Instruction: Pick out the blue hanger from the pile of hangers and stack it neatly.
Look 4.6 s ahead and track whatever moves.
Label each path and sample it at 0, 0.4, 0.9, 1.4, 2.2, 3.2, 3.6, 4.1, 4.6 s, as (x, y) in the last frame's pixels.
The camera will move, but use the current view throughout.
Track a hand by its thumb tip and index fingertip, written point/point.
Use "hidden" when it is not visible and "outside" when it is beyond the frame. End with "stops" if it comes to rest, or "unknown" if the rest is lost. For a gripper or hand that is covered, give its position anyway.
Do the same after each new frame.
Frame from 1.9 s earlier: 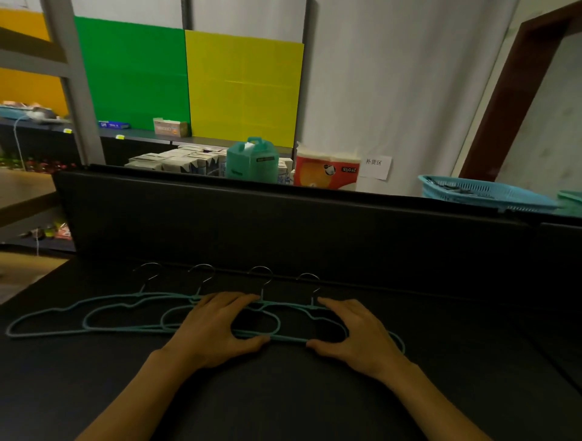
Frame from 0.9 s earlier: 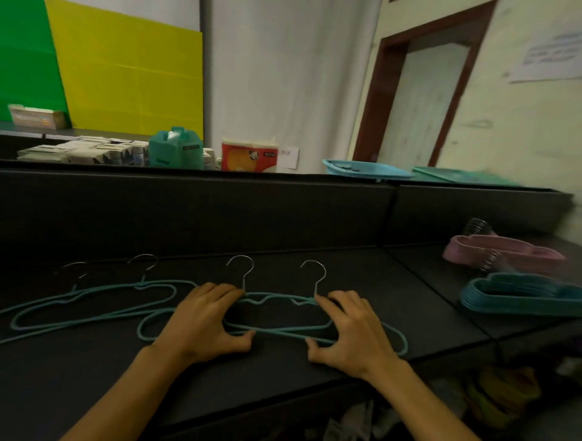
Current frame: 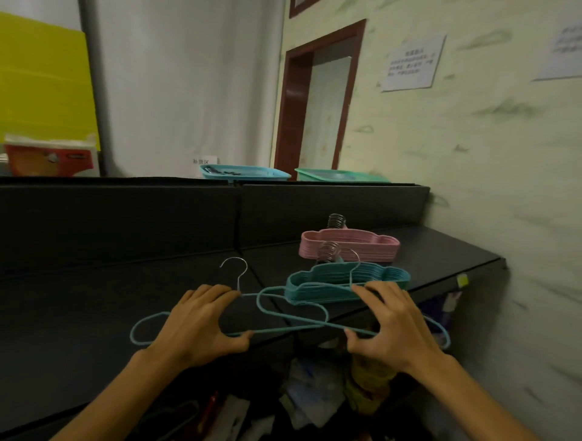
blue hanger: (351, 308) (385, 261) (403, 228) (399, 237) (356, 268) hidden hidden hidden hidden
blue hanger: (233, 315) (307, 277) (342, 267) (351, 270) hidden hidden hidden hidden hidden
left hand: (255, 335)/(244, 287) (325, 295)/(310, 269) (364, 272)/(346, 252) (373, 279)/(350, 252) (346, 284)/(328, 252) (332, 290)/(323, 265) (329, 294)/(324, 266) (327, 298)/(323, 270) (328, 295)/(322, 271)
right hand: (347, 332)/(355, 290) (386, 271)/(394, 249) (401, 235)/(407, 219) (399, 244)/(397, 227) (363, 279)/(347, 250) (382, 292)/(369, 269) stops

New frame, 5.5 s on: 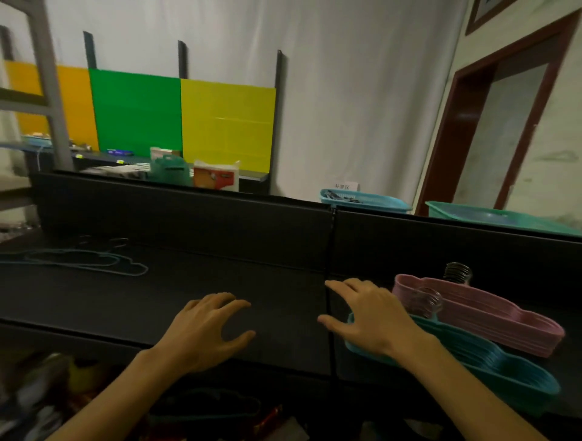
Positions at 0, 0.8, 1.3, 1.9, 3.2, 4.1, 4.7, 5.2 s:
blue hanger: (96, 262) (96, 262) (96, 262) (103, 260) (147, 311) outside (551, 365) (575, 349)
blue hanger: (55, 257) (55, 257) (55, 257) (51, 253) (98, 282) (302, 344) (411, 327) (434, 335)
left hand: (255, 335)/(257, 294) outside/(21, 286) (16, 263)/(27, 242) (42, 257)/(64, 237) (71, 300)/(104, 277) (297, 382)/(311, 335) (430, 347)/(428, 309) (463, 356)/(445, 317)
right hand: (317, 313)/(324, 273) (111, 295)/(135, 269) (69, 266)/(106, 240) (80, 265)/(107, 244) (111, 327)/(157, 297) outside/(470, 440) (545, 390)/outside (577, 366)/outside

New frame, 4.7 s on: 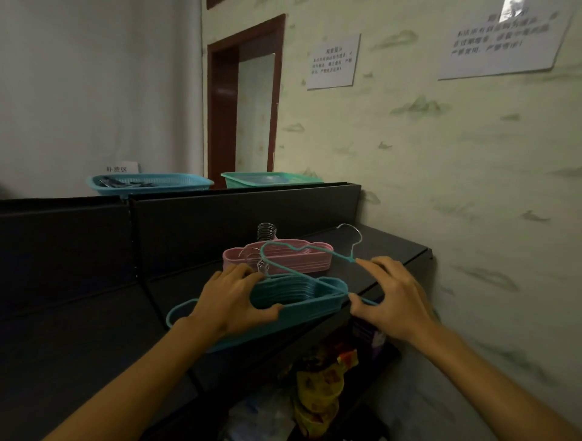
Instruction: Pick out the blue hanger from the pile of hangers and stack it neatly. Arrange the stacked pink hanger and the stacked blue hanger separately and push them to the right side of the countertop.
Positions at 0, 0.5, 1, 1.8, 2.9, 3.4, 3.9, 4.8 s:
blue hanger: (346, 275) (350, 258) (342, 274) (278, 291) hidden hidden hidden hidden
blue hanger: (257, 296) (275, 292) (279, 292) hidden hidden hidden hidden hidden
stack of blue hangers: (273, 308) (273, 308) (273, 308) (273, 308) (271, 307) (269, 309) (264, 309) (262, 317)
left hand: (280, 306)/(265, 274) (301, 298)/(277, 274) (303, 300)/(272, 266) (266, 318)/(246, 283) (253, 327)/(242, 296) (245, 331)/(245, 297) (251, 329)/(246, 294) (238, 267)/(240, 232)
right hand: (350, 295)/(358, 263) (355, 269)/(353, 245) (349, 288)/(342, 258) (291, 304)/(277, 271) (314, 311)/(301, 285) (316, 310)/(300, 285) (314, 312)/(301, 285) (321, 252)/(313, 220)

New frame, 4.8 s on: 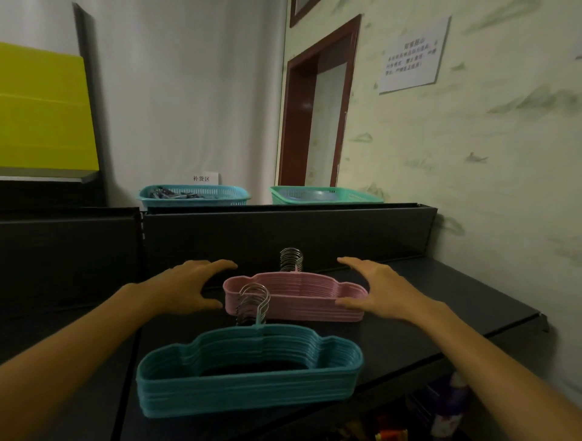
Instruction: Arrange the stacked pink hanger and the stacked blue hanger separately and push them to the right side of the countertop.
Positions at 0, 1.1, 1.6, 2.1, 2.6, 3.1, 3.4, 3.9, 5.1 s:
stack of pink hangers: (296, 296) (296, 295) (295, 294) (296, 291) (325, 266) (406, 257) (437, 266) (459, 273) (464, 271)
left hand: (225, 305)/(239, 261) (249, 306)/(271, 265) (248, 309)/(269, 263) (251, 304)/(271, 258) (277, 279)/(301, 233) (358, 276)/(373, 230) (393, 287)/(403, 243) (421, 294)/(426, 253) (433, 295)/(430, 254)
right hand: (335, 303)/(336, 256) (331, 314)/(318, 271) (333, 320)/(325, 269) (335, 318)/(326, 266) (361, 296)/(357, 244) (432, 275)/(420, 232) (458, 281)/(443, 243) (476, 288)/(459, 253) (475, 289)/(456, 251)

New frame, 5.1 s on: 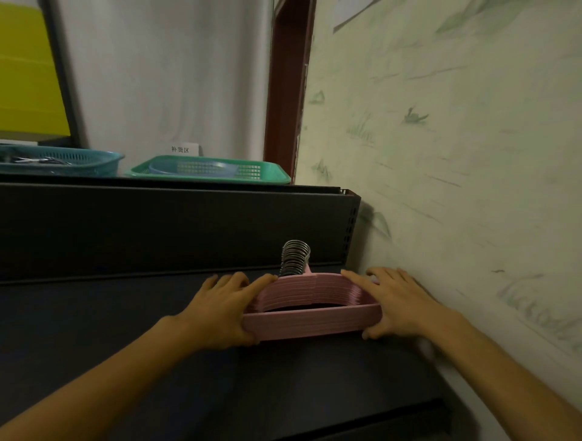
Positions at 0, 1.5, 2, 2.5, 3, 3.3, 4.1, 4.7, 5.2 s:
stack of pink hangers: (310, 306) (326, 303) stops
left hand: (261, 337)/(278, 269) outside outside outside outside outside outside outside outside
right hand: (359, 332)/(343, 265) outside outside outside outside outside outside outside outside

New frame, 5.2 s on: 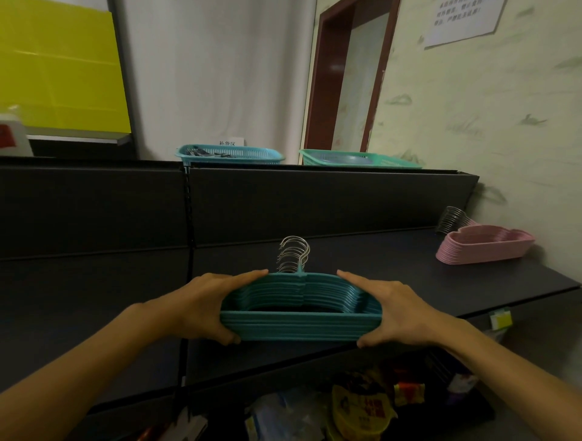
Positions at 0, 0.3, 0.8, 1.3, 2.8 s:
stack of blue hangers: (301, 308) (302, 306) (364, 278) (392, 258) (395, 258)
left hand: (240, 337)/(268, 264) (242, 337)/(270, 265) (315, 305)/(332, 245) (357, 288)/(362, 236) (368, 283)/(374, 234)
right hand: (355, 344)/(337, 266) (358, 341)/(339, 266) (413, 305)/(389, 242) (431, 276)/(404, 228) (426, 275)/(397, 227)

